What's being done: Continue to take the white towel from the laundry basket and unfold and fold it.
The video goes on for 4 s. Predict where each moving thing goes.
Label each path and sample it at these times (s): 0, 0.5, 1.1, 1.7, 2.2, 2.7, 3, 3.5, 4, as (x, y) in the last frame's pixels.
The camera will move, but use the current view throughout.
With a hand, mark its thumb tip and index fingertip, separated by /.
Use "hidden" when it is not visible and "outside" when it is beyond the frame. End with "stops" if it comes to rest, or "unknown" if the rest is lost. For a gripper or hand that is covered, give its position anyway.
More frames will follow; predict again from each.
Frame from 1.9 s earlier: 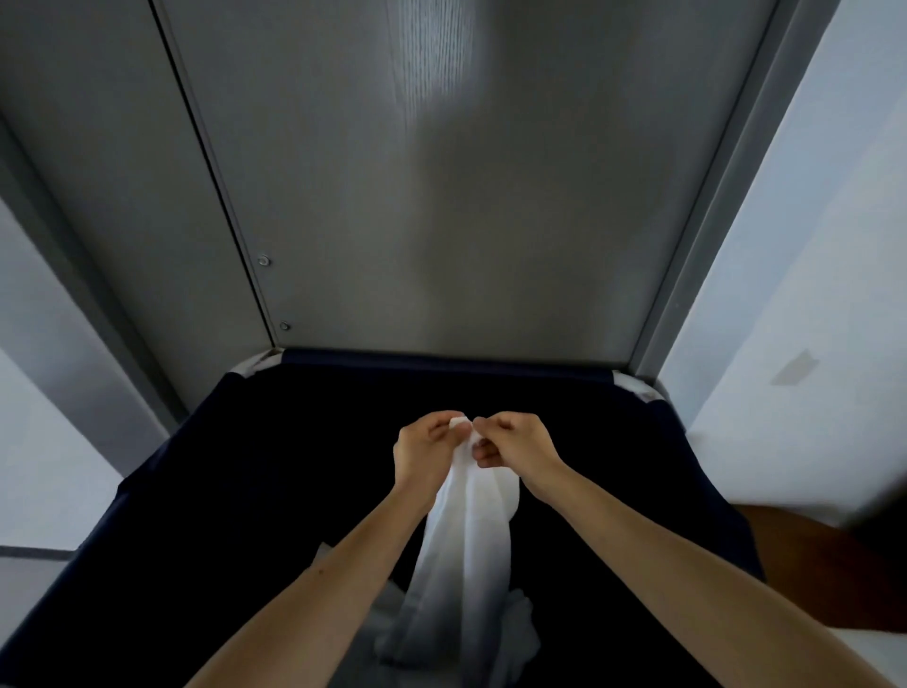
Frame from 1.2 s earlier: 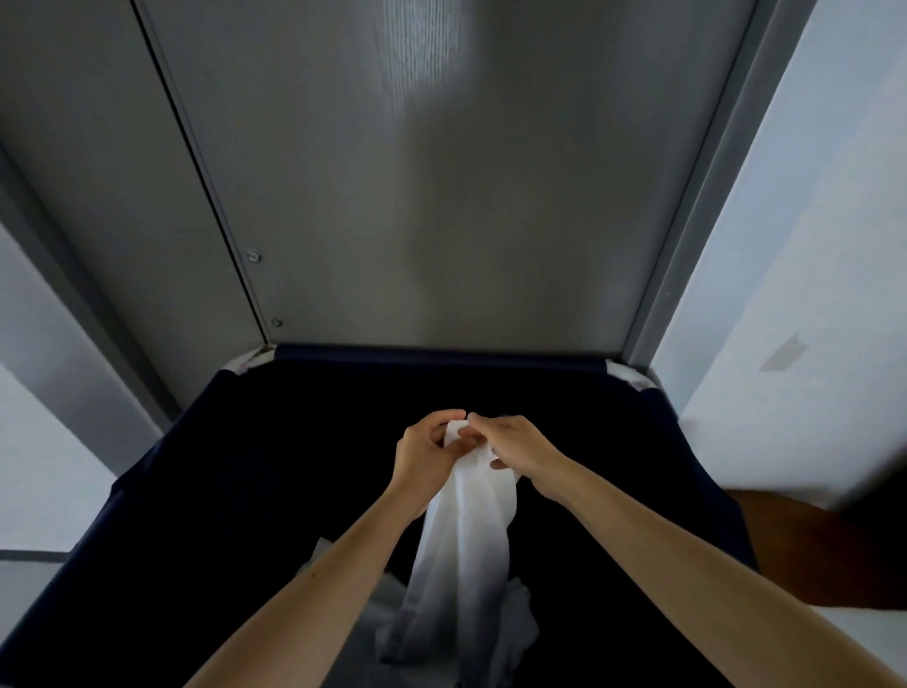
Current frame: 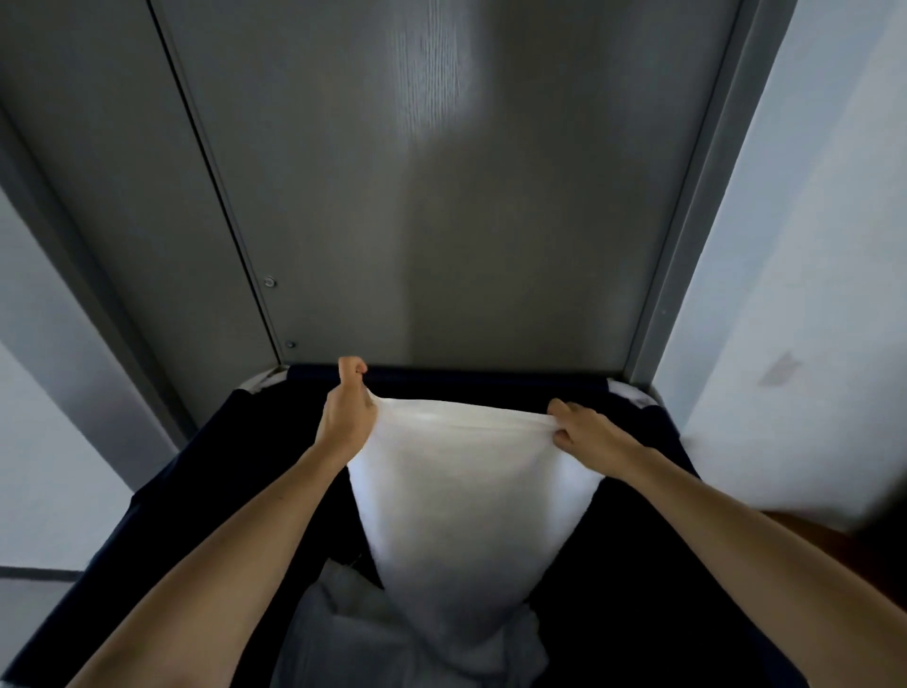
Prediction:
white towel: (465, 511) (459, 513) (440, 508) (488, 457) (461, 457) (519, 446) (549, 380) outside outside
left hand: (362, 388)/(360, 374) (398, 441)/(369, 435) (394, 394)/(386, 394) (356, 322)/(353, 315) (360, 347)/(365, 338) (370, 283)/(375, 291) (390, 156)/(400, 161) outside unknown
right hand: (557, 433)/(557, 426) (577, 426)/(535, 414) (573, 478)/(566, 467) (586, 332)/(582, 327) (622, 357)/(638, 360) (653, 280)/(660, 284) (761, 197)/(790, 186) outside unknown

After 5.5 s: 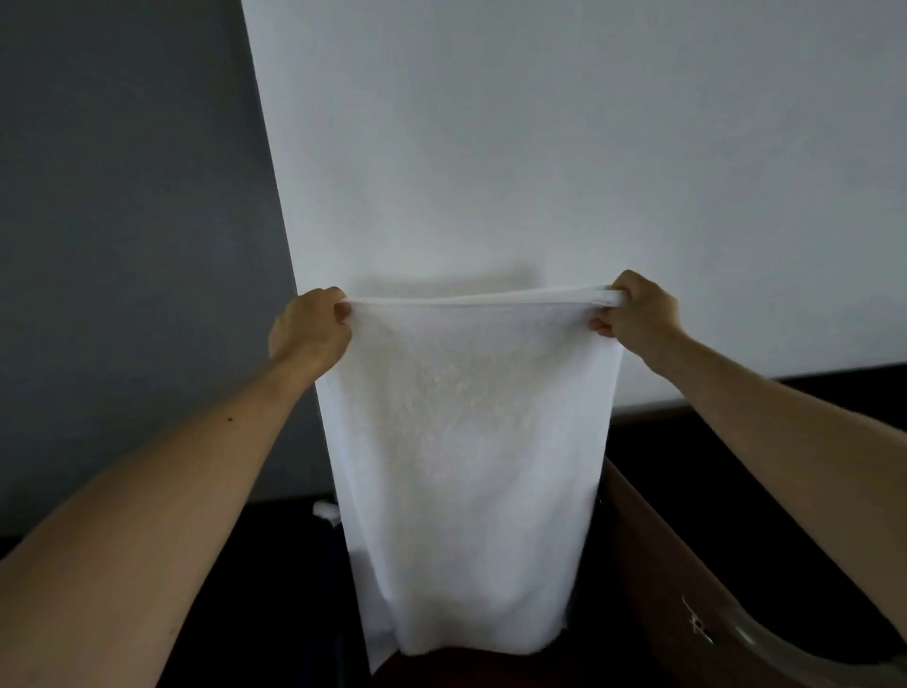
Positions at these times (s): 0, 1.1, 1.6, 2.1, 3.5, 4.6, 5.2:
white towel: (471, 475) hidden hidden outside outside outside outside
left hand: (331, 306)/(340, 317) outside unknown
right hand: (609, 320)/(611, 309) outside unknown

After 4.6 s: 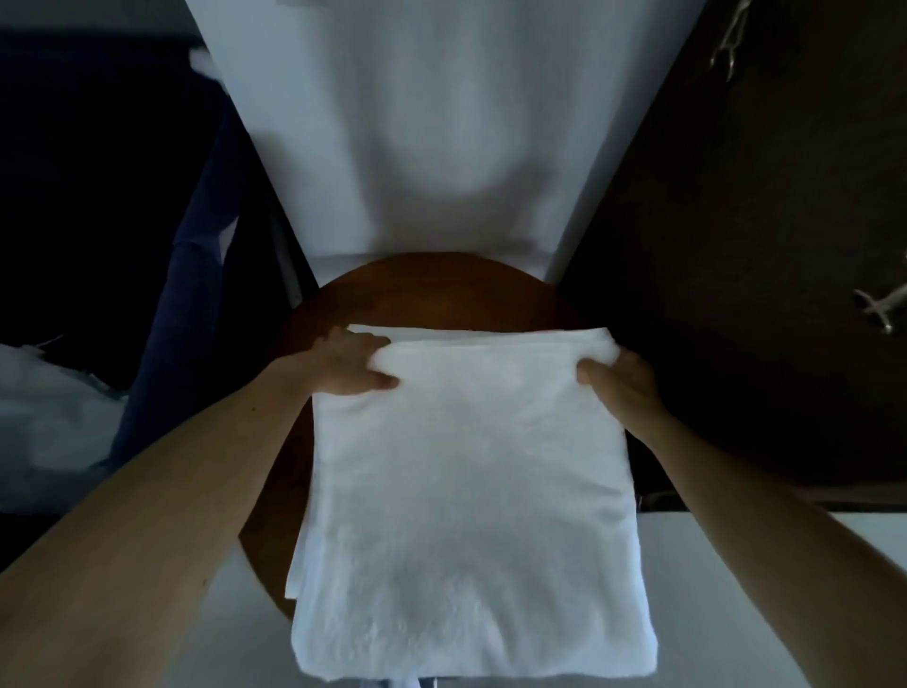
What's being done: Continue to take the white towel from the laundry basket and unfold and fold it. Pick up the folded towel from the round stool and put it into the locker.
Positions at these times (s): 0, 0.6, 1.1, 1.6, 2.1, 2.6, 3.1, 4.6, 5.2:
white towel: (478, 508) (456, 465) (461, 454) (461, 452) (458, 444) (458, 444) (458, 444) (512, 358) (525, 358)
left hand: (398, 379)/(388, 338) (409, 333)/(402, 318) (399, 323)/(393, 302) (393, 318)/(403, 289) (359, 322)/(361, 270) outside outside (325, 597)/(331, 530) outside
right hand: (575, 369)/(581, 357) (552, 347)/(565, 341) (544, 331)/(571, 313) (521, 342)/(556, 296) (491, 331)/(501, 272) (340, 629)/(339, 465) outside (363, 563)/(387, 491) outside/(13, 560)

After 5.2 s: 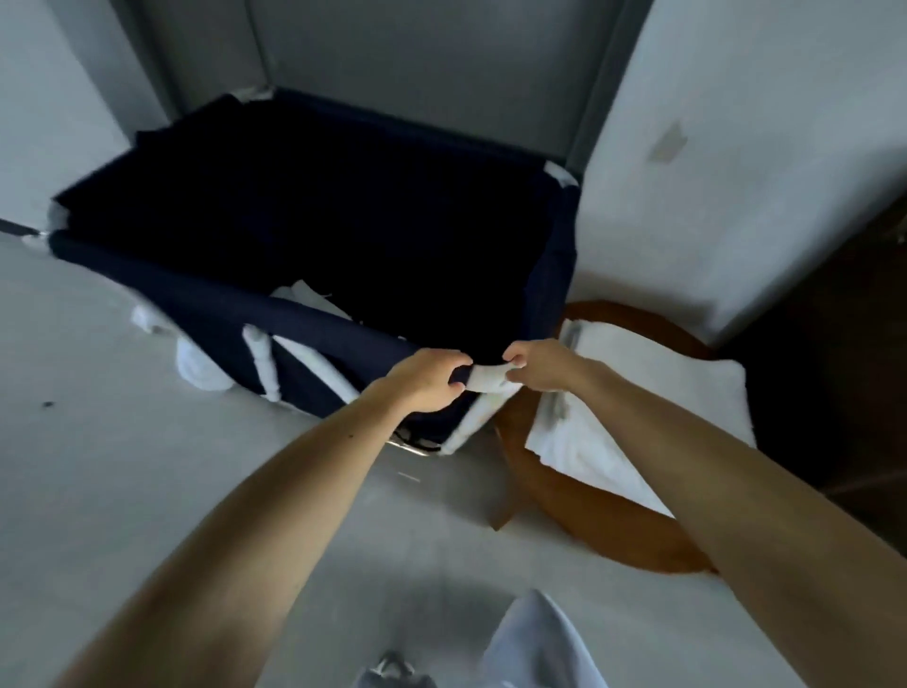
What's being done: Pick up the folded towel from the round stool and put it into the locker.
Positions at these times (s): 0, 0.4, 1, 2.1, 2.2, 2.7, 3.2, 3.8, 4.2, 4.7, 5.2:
white towel: (400, 354) (400, 354) (400, 354) (400, 354) (400, 354) (403, 359) (394, 312) (436, 200) (436, 175) (410, 179) (415, 199)
left hand: (462, 380)/(471, 355) (354, 335)/(355, 313) (353, 293)/(350, 279) (384, 352)/(380, 352) (384, 355)/(381, 355) (388, 348)/(385, 345) (401, 308)/(386, 293) (439, 167)/(413, 136) (427, 58)/(423, 68) outside/(386, 5) (422, 52)/(420, 33)
right hand: (507, 372)/(503, 353) (421, 336)/(419, 319) (425, 292)/(424, 293) (419, 368)/(421, 354) (420, 370)/(423, 361) (407, 341)/(409, 345) (394, 276)/(394, 276) (429, 123)/(425, 122) (437, 18)/(434, 5) (439, 97)/(447, 102) (422, 35)/(419, 42)

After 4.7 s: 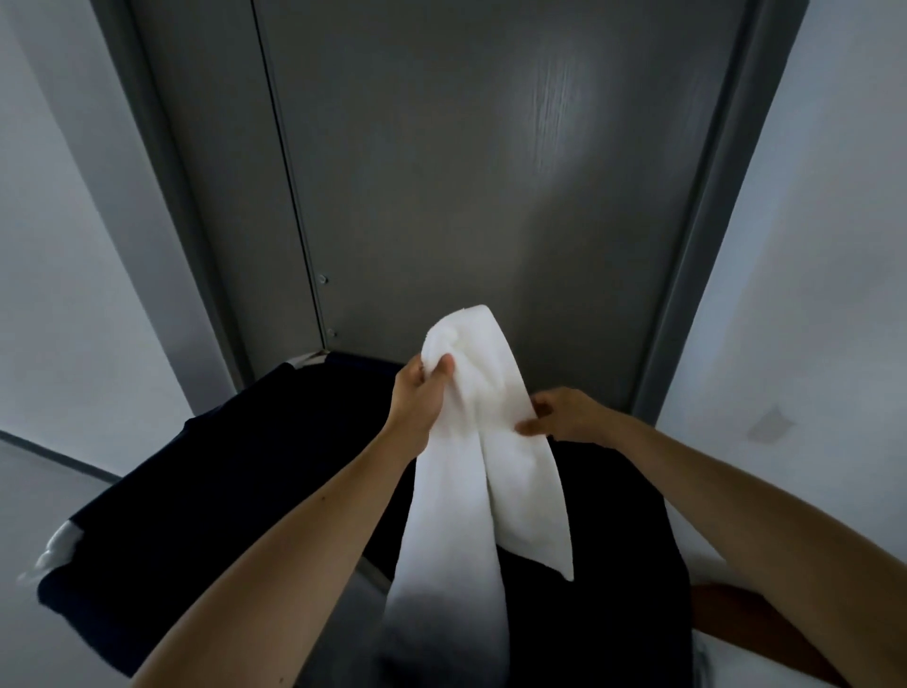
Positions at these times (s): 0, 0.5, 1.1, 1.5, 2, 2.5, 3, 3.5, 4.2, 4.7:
white towel: (479, 489) (485, 509) (503, 489) (496, 532) (517, 524) (504, 535) (474, 631) (474, 631) (474, 631) (485, 627)
left hand: (450, 355)/(458, 360) (496, 395)/(492, 370) (473, 319)/(475, 321) (503, 410)/(505, 410) (517, 372)/(516, 360) (520, 387)/(514, 393) (512, 454)/(498, 458) (489, 550)/(485, 553) (467, 656)/(470, 631) (478, 658)/(477, 626)
right hand: (514, 428)/(522, 423) (495, 378)/(490, 380) (556, 407)/(559, 404) (516, 386)/(526, 389) (525, 366)/(526, 364) (546, 390)/(542, 389) (554, 468)/(548, 472) (514, 567)/(513, 571) (496, 683)/(503, 670) (479, 644)/(478, 643)

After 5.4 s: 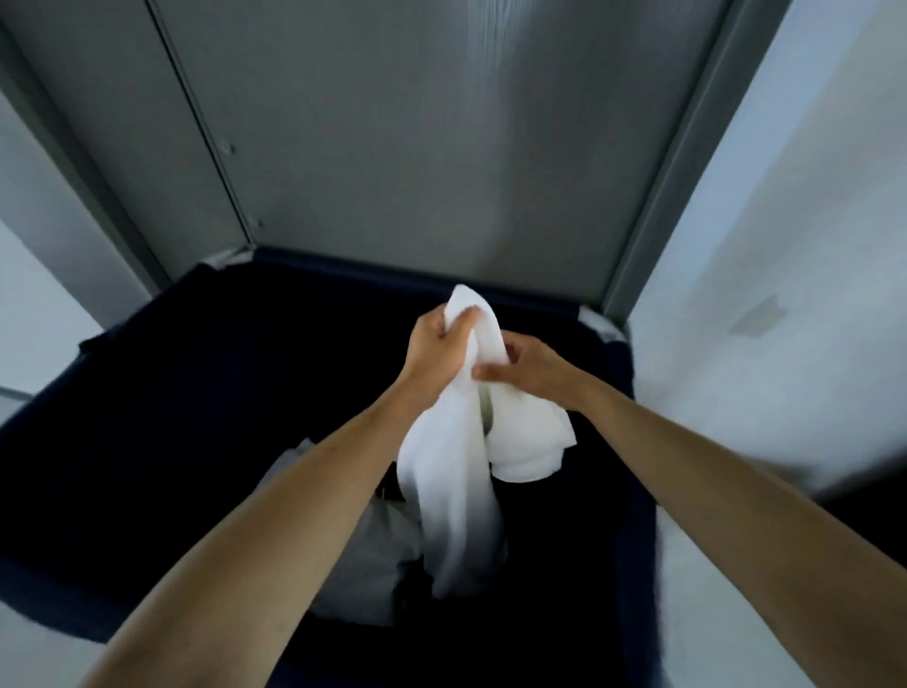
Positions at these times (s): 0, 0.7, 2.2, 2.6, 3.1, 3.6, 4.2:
white towel: (465, 447) (392, 561) (411, 416) (392, 385) (433, 438) (411, 399) (409, 439)
left hand: (471, 312)/(474, 328) (480, 331)/(472, 325) (447, 85)/(453, 117) (400, 31)/(440, 79) (453, 277)/(428, 203) (408, 142)/(415, 154) (461, 246)/(443, 252)
right hand: (467, 368)/(473, 358) (408, 290)/(442, 298) (463, 241)/(453, 247) (440, 308)/(426, 295) (480, 233)/(479, 248) (479, 289)/(492, 321) (434, 194)/(432, 214)

